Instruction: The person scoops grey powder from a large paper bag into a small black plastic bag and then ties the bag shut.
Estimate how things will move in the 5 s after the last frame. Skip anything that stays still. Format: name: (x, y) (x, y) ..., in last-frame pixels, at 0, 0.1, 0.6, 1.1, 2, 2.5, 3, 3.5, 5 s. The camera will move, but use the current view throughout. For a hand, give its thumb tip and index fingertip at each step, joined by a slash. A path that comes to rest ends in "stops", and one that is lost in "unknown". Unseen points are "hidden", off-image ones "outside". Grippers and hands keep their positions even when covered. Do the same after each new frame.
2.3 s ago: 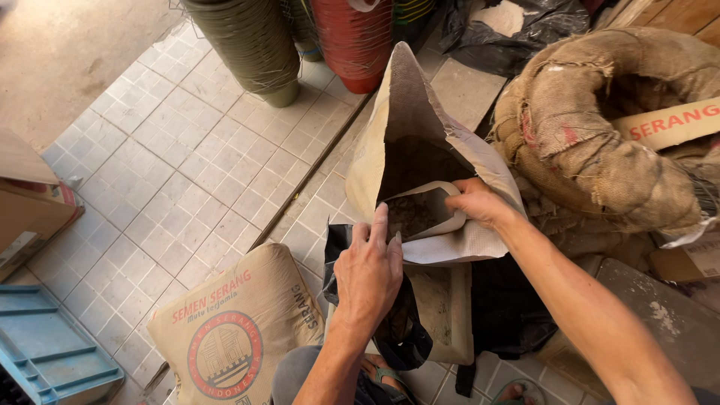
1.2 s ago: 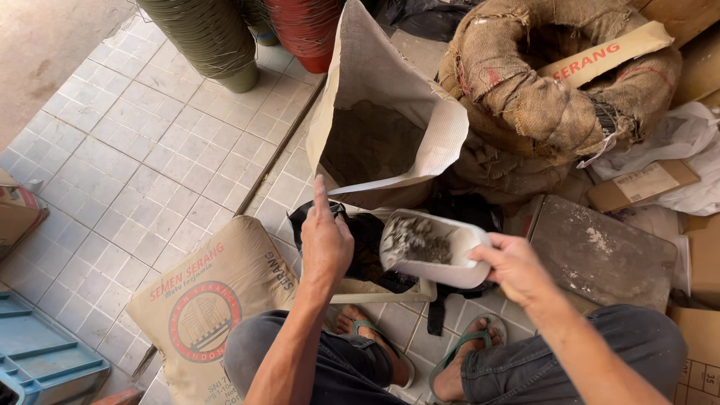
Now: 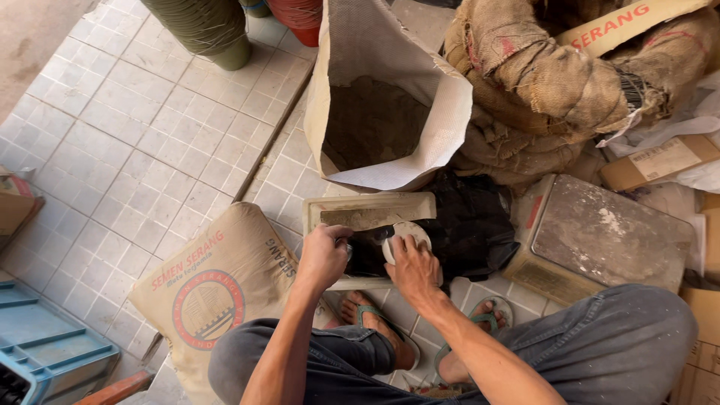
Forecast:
white plastic scoop: (406, 241) (413, 238) (467, 225) (396, 94) (400, 117) (388, 133) (376, 146) (381, 152) (400, 241)
small black plastic bag: (369, 251) (371, 254) (388, 241) (397, 228) (398, 238) (408, 234) (407, 235) (409, 235) (383, 240)
left hand: (345, 246)/(353, 238) (344, 258)/(347, 251) (371, 229)/(350, 223) (402, 219)/(372, 218) (422, 232)/(387, 227) (417, 230)/(381, 222) (414, 231)/(375, 211) (402, 244)/(376, 229) (366, 215)/(367, 220)
right hand: (389, 271)/(399, 253) (396, 269)/(408, 248) (487, 237)/(511, 226) (399, 121)/(411, 86) (415, 139)/(404, 110) (400, 144)/(389, 116) (383, 154)/(377, 135) (397, 153)/(395, 153) (414, 255)/(427, 242)

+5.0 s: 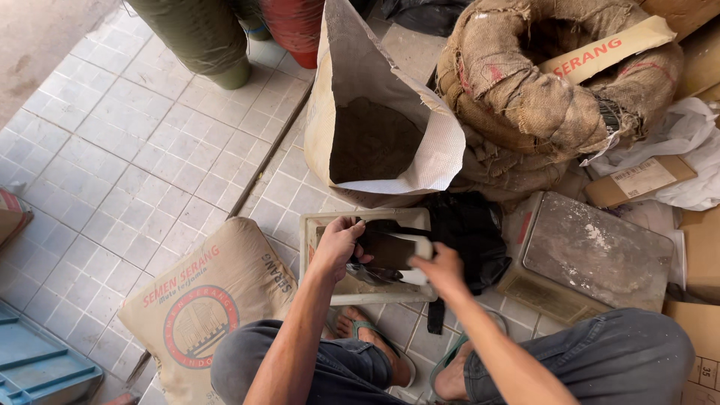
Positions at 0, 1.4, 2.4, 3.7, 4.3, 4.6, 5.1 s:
white plastic scoop: (396, 254) (382, 119) (365, 135) (438, 160) (471, 235) (411, 247) (382, 244)
small black plastic bag: (380, 252) (379, 246) (375, 238) (382, 247) (377, 247) (364, 249) (360, 251)
left hand: (364, 228)/(364, 233) (364, 216)/(353, 211) (365, 212)/(345, 196) (356, 235)/(340, 214) (344, 224)/(334, 208) (344, 217)/(337, 211) (345, 219)/(337, 217)
right hand: (410, 267)/(423, 256) (383, 152)/(399, 113) (380, 146)/(369, 114) (470, 171)/(468, 164) (510, 253)/(502, 243) (431, 257)/(437, 246) (377, 273)/(388, 245)

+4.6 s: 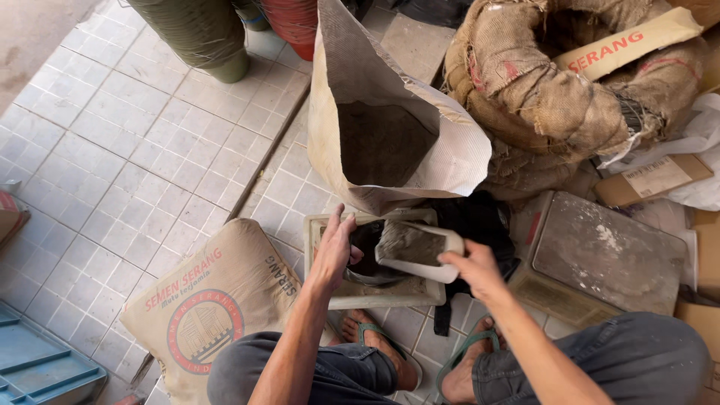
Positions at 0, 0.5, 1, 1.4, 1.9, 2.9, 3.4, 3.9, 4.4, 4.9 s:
white plastic scoop: (419, 250) (389, 248) (491, 239) (438, 140) (387, 141) (452, 162) (514, 238) (385, 252) (430, 252) (449, 144)
small black plastic bag: (371, 254) (367, 257) (387, 250) (385, 247) (382, 241) (384, 250) (384, 251) (371, 257) (369, 253) (389, 255)
left hand: (351, 223)/(343, 214) (352, 225)/(343, 221) (357, 222)/(350, 223) (363, 229)/(355, 216) (364, 228)/(356, 213) (361, 234)/(346, 220) (347, 232)/(338, 221) (350, 231)/(341, 220) (346, 231)/(342, 219) (356, 230)/(350, 224)
right hand: (440, 261)/(446, 249) (384, 277)/(396, 249) (507, 248)/(527, 249) (445, 166)/(479, 132) (387, 163)/(394, 142) (482, 168)/(490, 162) (552, 255)/(561, 247) (387, 274)/(408, 254) (443, 277)/(465, 259) (466, 169)/(498, 159)

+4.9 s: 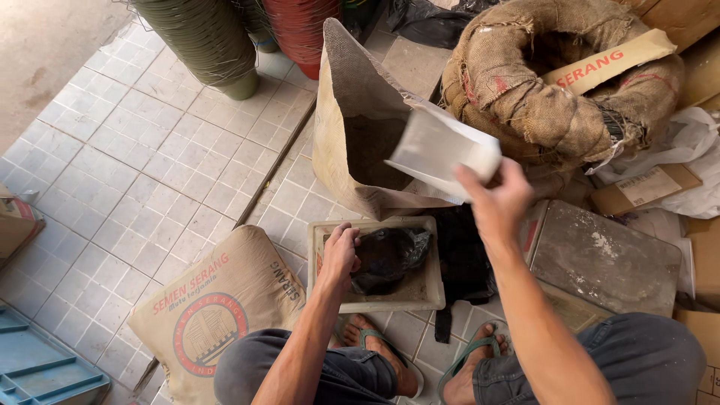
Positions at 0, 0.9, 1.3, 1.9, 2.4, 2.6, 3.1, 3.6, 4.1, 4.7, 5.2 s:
white plastic scoop: (444, 153) (379, 161) (379, 161) (379, 161) (379, 161) (379, 161) (379, 161) (379, 161) (379, 161) (371, 160) (366, 141)
small black plastic bag: (389, 259) (474, 270) (633, 259) (716, 281) (703, 278) (702, 280) (649, 245) (422, 272) (386, 266) (388, 253) (388, 250)
left hand: (357, 234)/(352, 230) (451, 242)/(443, 199) (603, 203)/(591, 189) (710, 243)/(684, 224) (712, 254)/(654, 208) (701, 252)/(670, 247) (586, 206)/(579, 217) (357, 224)/(373, 232) (335, 244)/(349, 257) (352, 225)/(358, 244) (349, 222)/(356, 242)
right hand: (459, 173)/(488, 164) (519, 253)/(514, 266) (707, 234)/(696, 247) outside outside outside (712, 251)/(701, 270) (489, 238)/(466, 243) (434, 274)/(435, 260) (379, 167)/(398, 159) (375, 159)/(378, 141)

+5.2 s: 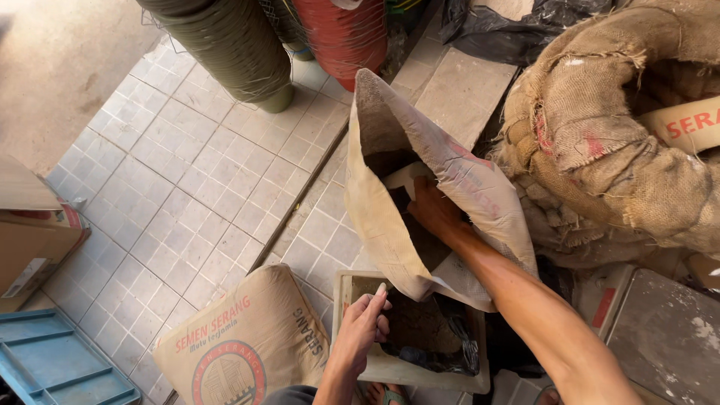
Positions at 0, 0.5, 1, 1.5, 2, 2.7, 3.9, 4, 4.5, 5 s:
white plastic scoop: (407, 186) (421, 231) (483, 225) (486, 342) (439, 313) (560, 306) (420, 224) (424, 222) (540, 291) (434, 323)
small black plastic bag: (428, 334) (426, 336) (426, 336) (413, 346) (404, 343) (420, 343) (423, 339) (423, 340) (423, 337) (400, 339)
left hand: (383, 294)/(390, 316) (380, 294)/(385, 312) (380, 292)/(386, 306) (374, 300)/(386, 314) (370, 297)/(385, 309) (369, 297)/(385, 316) (373, 291)/(384, 314) (373, 291)/(384, 313) (371, 290)/(383, 305) (368, 291)/(381, 305)
right hand: (417, 206)/(421, 185) (438, 238)/(455, 234) (529, 250)/(540, 251) (527, 371)/(545, 369) (435, 357)/(441, 359) (627, 365)/(643, 376) (432, 233)/(456, 240) (450, 236)/(479, 247) (612, 337)/(625, 344) (446, 361)/(469, 365)

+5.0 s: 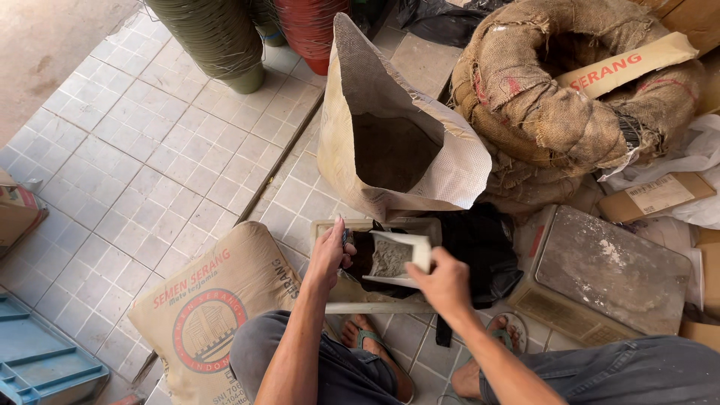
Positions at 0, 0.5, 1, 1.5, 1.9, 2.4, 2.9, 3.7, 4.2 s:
white plastic scoop: (398, 258) (404, 262) (404, 260) (491, 204) (378, 160) stops
small black plastic bag: (369, 264) (367, 263) (363, 264) (385, 260) (386, 262) (379, 268) (376, 265) (638, 289) (717, 282)
left hand: (340, 222)/(352, 239) (340, 222)/(352, 238) (341, 222)/(352, 238) (343, 220)/(354, 241) (344, 222)/(355, 239) (349, 223)/(358, 243) (355, 232)/(355, 252) (606, 225)/(598, 247) (702, 232)/(679, 245)
right hand: (407, 272)/(427, 275) (411, 277)/(434, 282) (422, 272)/(440, 281) (535, 233)/(538, 239) (437, 167)/(458, 163) (380, 255)/(388, 256) (393, 264)/(398, 269) outside outside

